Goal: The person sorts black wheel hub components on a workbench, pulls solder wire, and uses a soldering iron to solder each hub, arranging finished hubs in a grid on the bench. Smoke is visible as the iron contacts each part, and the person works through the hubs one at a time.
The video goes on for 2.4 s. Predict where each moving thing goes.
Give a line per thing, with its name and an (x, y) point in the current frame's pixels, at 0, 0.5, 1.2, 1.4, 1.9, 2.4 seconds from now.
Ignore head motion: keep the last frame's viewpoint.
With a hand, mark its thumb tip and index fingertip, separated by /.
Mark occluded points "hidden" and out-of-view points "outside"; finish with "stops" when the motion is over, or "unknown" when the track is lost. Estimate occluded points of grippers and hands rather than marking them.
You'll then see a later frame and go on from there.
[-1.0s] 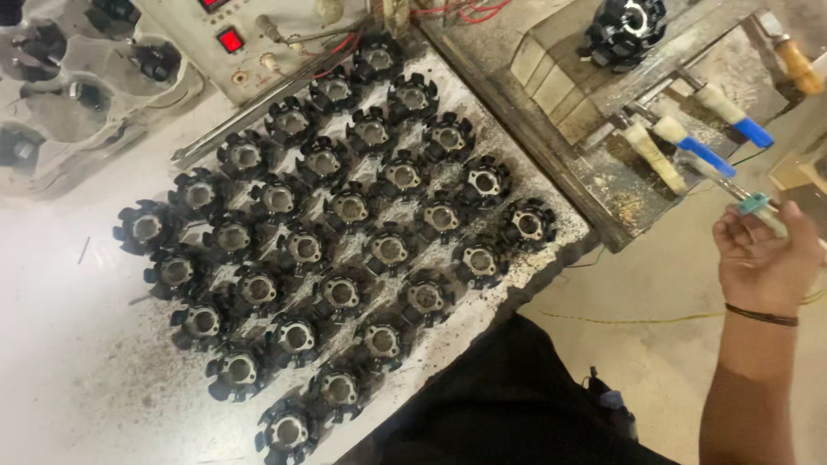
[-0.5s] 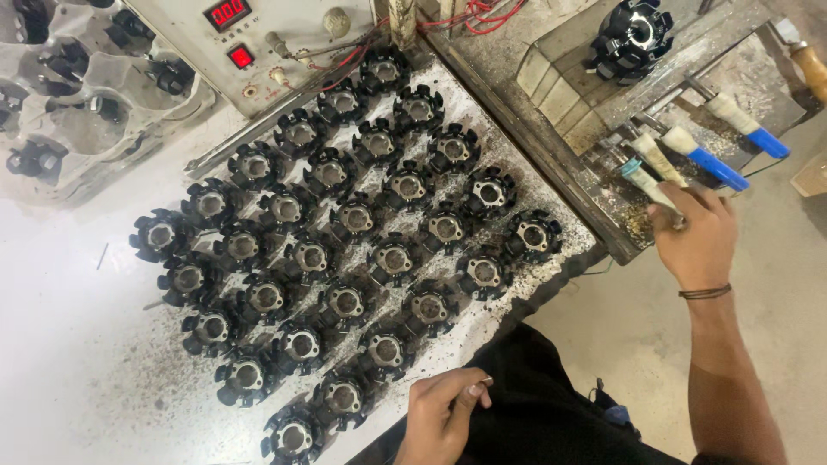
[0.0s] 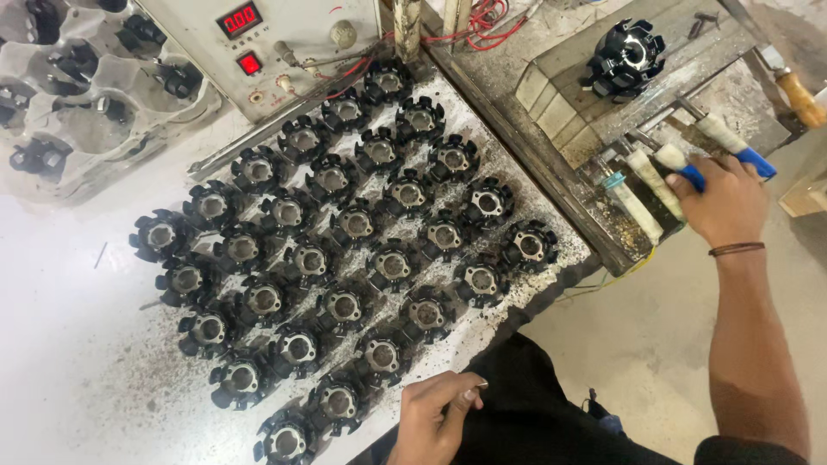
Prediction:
soldering iron with blue and cream handle: (676, 161) (584, 306) (385, 350) (403, 378) (383, 399) (374, 395)
left hand: (469, 386)/(478, 381) (504, 371)/(513, 366) outside/(291, 440) outside/(270, 457) outside/(286, 459) outside/(287, 454)
right hand: (673, 180)/(688, 169) (595, 328)/(608, 309) (414, 338)/(383, 333) (408, 380)/(397, 369) (390, 399)/(379, 388) (384, 396)/(371, 384)

